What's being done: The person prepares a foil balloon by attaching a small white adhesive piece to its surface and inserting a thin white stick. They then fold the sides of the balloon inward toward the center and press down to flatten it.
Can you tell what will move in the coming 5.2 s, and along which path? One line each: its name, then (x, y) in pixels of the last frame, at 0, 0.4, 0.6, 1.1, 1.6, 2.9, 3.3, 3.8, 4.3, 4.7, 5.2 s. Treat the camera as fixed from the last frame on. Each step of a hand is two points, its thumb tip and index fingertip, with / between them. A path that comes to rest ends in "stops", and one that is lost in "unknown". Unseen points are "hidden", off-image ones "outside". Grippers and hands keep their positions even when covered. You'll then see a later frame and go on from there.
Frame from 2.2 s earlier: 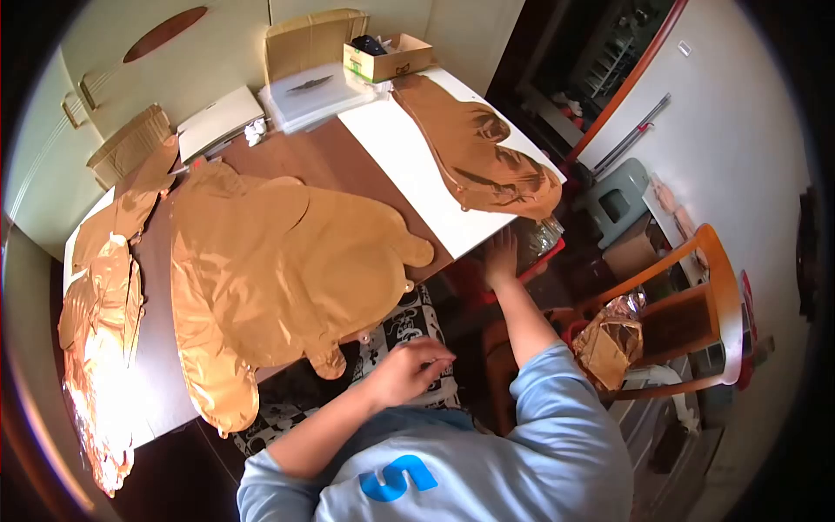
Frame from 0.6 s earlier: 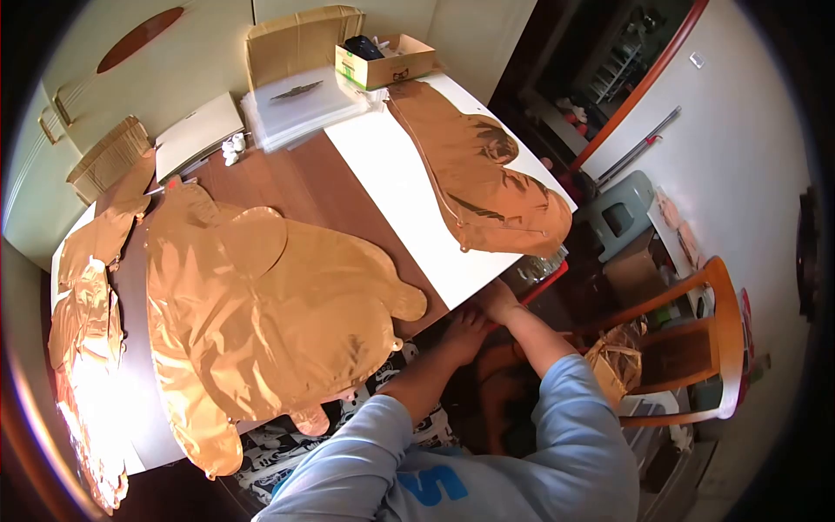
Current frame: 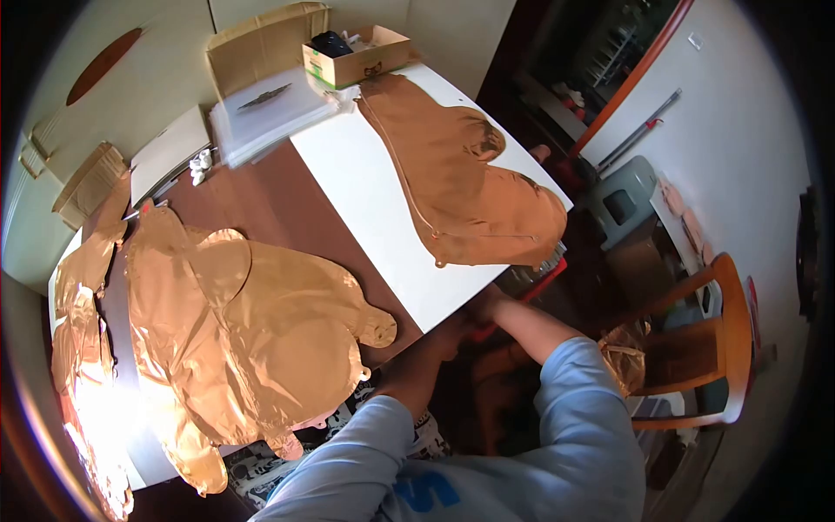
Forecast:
white ribbon: hidden hidden hidden hidden hidden (298, 476) (300, 468) (255, 519) outside outside outside
left hand: (454, 351)/(474, 324) (456, 351)/(471, 322) (459, 343)/(468, 317) (465, 313)/(464, 296) (463, 311)/(463, 295) (286, 487)/(280, 472) (287, 473)/(289, 467) (251, 519)/(246, 517) outside outside outside
right hand: (454, 298)/(446, 282) (446, 293)/(439, 290) (446, 292)/(436, 296) (449, 293)/(442, 283) (458, 298)/(448, 278) (318, 478)/(319, 465) (311, 473)/(314, 464) outside outside outside outside

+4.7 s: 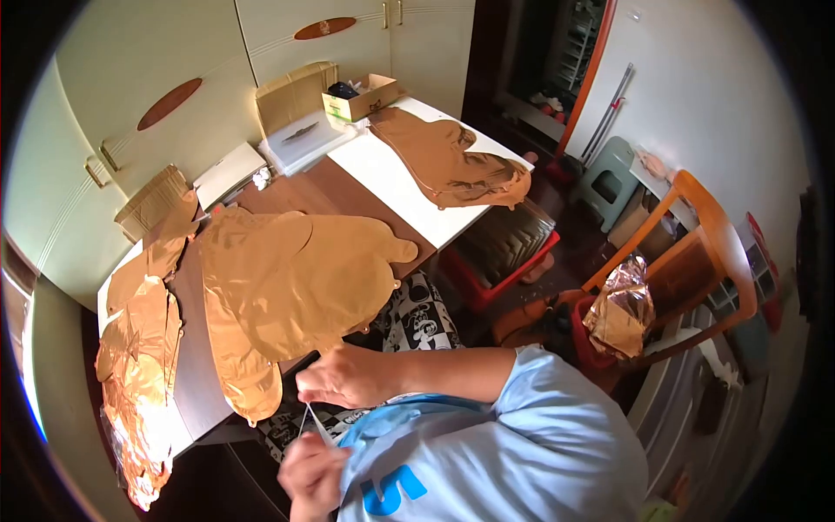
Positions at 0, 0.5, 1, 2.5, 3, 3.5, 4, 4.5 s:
white ribbon: (314, 420) (326, 413) (318, 428) (266, 389) (266, 391) (298, 399) (301, 397) (302, 391)
left hand: (343, 459)/(338, 456) (343, 442)/(349, 441) (316, 426)/(319, 416) (274, 405)/(269, 390) (268, 402)/(268, 393) (296, 405)/(298, 396) (311, 410)/(314, 397) (315, 401)/(316, 392)
right hand: (305, 400)/(315, 396) (306, 423)/(315, 416) (311, 426)/(316, 421) (322, 429)/(331, 423) (319, 421)/(326, 415) (302, 396)/(309, 393) (288, 375)/(299, 372) (295, 394)/(308, 387)

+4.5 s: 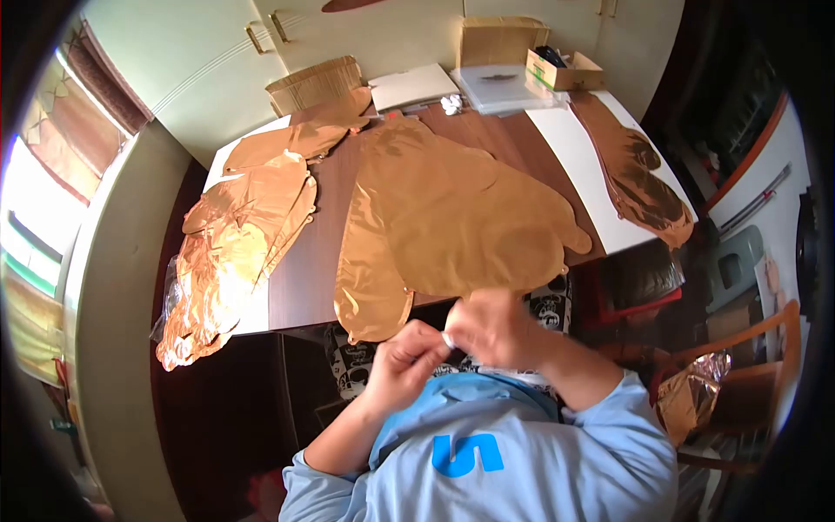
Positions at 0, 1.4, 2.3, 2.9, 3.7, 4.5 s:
white ribbon: (447, 339) (446, 339) (445, 268) (463, 114) stops
left hand: (446, 352)/(453, 343) (447, 348)/(446, 347) (432, 260)/(444, 263) (366, 286)/(383, 267) (400, 373)/(402, 367) (406, 366)/(407, 365)
right hand: (443, 341)/(458, 338) (474, 307)/(487, 302) (450, 266)/(450, 259) (464, 114)/(472, 114) (469, 369)/(470, 367) (422, 372)/(427, 369)

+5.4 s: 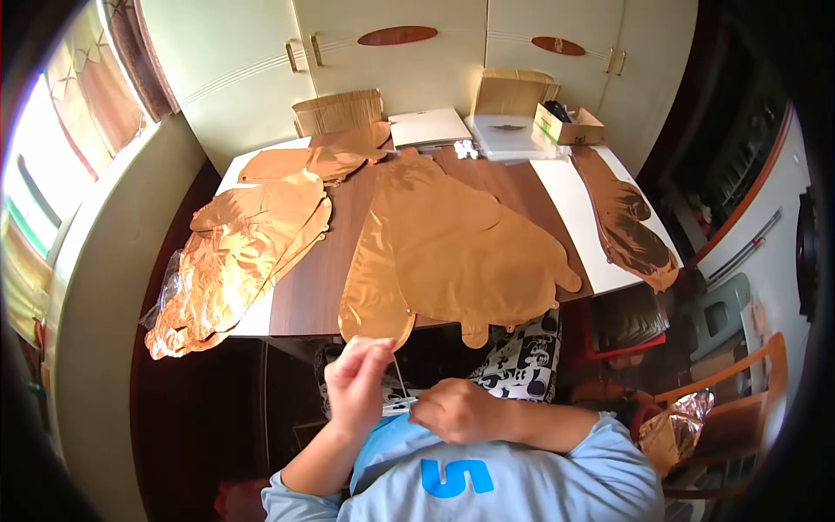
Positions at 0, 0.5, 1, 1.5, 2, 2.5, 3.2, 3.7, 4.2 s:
white ribbon: (399, 378) (453, 380) (466, 381) (472, 383) (466, 377) (469, 378) (434, 345) (428, 344) (422, 343)
left hand: (385, 350)/(389, 345) (442, 413)/(453, 409) (449, 402)/(461, 397) (454, 405)/(470, 398) (449, 395)/(465, 389) (452, 395)/(463, 392) (421, 359)/(429, 352) (414, 359)/(425, 349) (418, 369)/(431, 355)
right hand: (414, 423)/(421, 417) (448, 359)/(459, 361) (452, 381)/(461, 375) (451, 365)/(457, 365) (451, 371)/(458, 375) (459, 370)/(464, 372) (447, 422)/(455, 418) (444, 423)/(452, 418) (444, 402)/(453, 398)

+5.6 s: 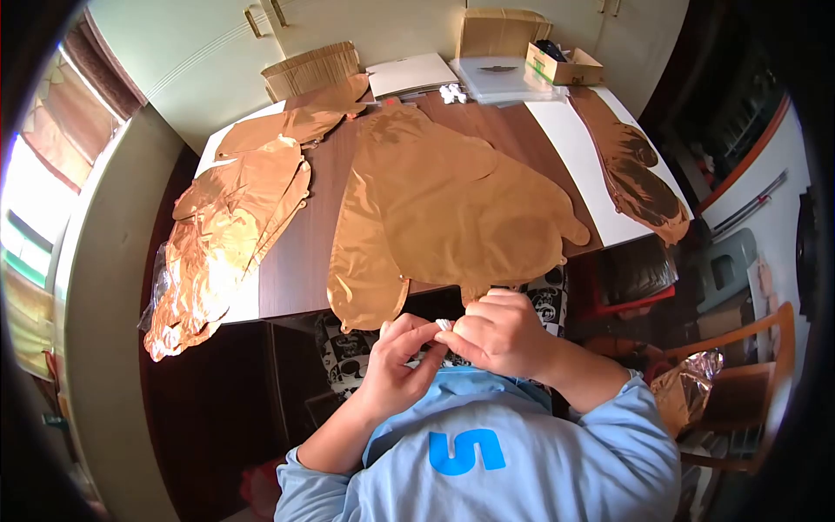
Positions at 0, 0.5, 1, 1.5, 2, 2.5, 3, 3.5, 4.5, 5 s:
white ribbon: (444, 325) (446, 340) (449, 345) (445, 244) (460, 109) stops
white ribbon: hidden hidden hidden hidden hidden hidden (430, 378) (431, 354) (411, 359) (449, 350)
left hand: (440, 345)/(449, 331) (446, 353)/(449, 351) (436, 348)/(445, 349) (430, 247)/(442, 250) (366, 270)/(384, 256) (367, 383)/(380, 375) (419, 385)/(422, 373) (424, 363)/(426, 358) (386, 378)/(389, 370) (432, 376)/(447, 373)
right hand: (442, 338)/(477, 340) (458, 365)/(455, 353) (463, 351)/(455, 334) (453, 252)/(456, 242) (458, 110)/(466, 112) (492, 161)/(492, 156) (440, 381)/(442, 376) (434, 351)/(435, 349) (440, 377)/(437, 376) (437, 355)/(451, 347)

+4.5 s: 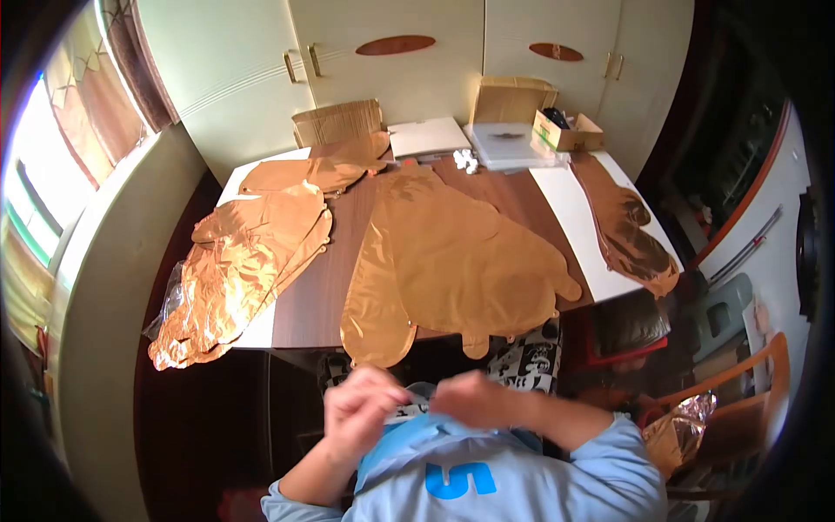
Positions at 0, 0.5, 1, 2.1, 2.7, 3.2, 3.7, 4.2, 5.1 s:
white ribbon: (417, 390) (452, 383) (458, 381) (410, 370) (448, 370) (436, 359) (442, 359) (445, 360) (455, 367)
left hand: (397, 402)/(401, 394) (436, 405)/(450, 401) (447, 406)/(455, 403) (406, 373)/(416, 368) (435, 388)/(452, 378) (422, 373)/(440, 357) (428, 373)/(442, 362) (437, 370)/(448, 362) (448, 377)/(460, 365)
right hand: (441, 411)/(438, 410) (441, 388)/(453, 382) (454, 365)/(459, 364) (437, 421)/(440, 420) (460, 405)/(466, 401) (454, 417)/(464, 414) (456, 416)/(463, 413) (453, 422)/(460, 418) (457, 353)/(468, 352)

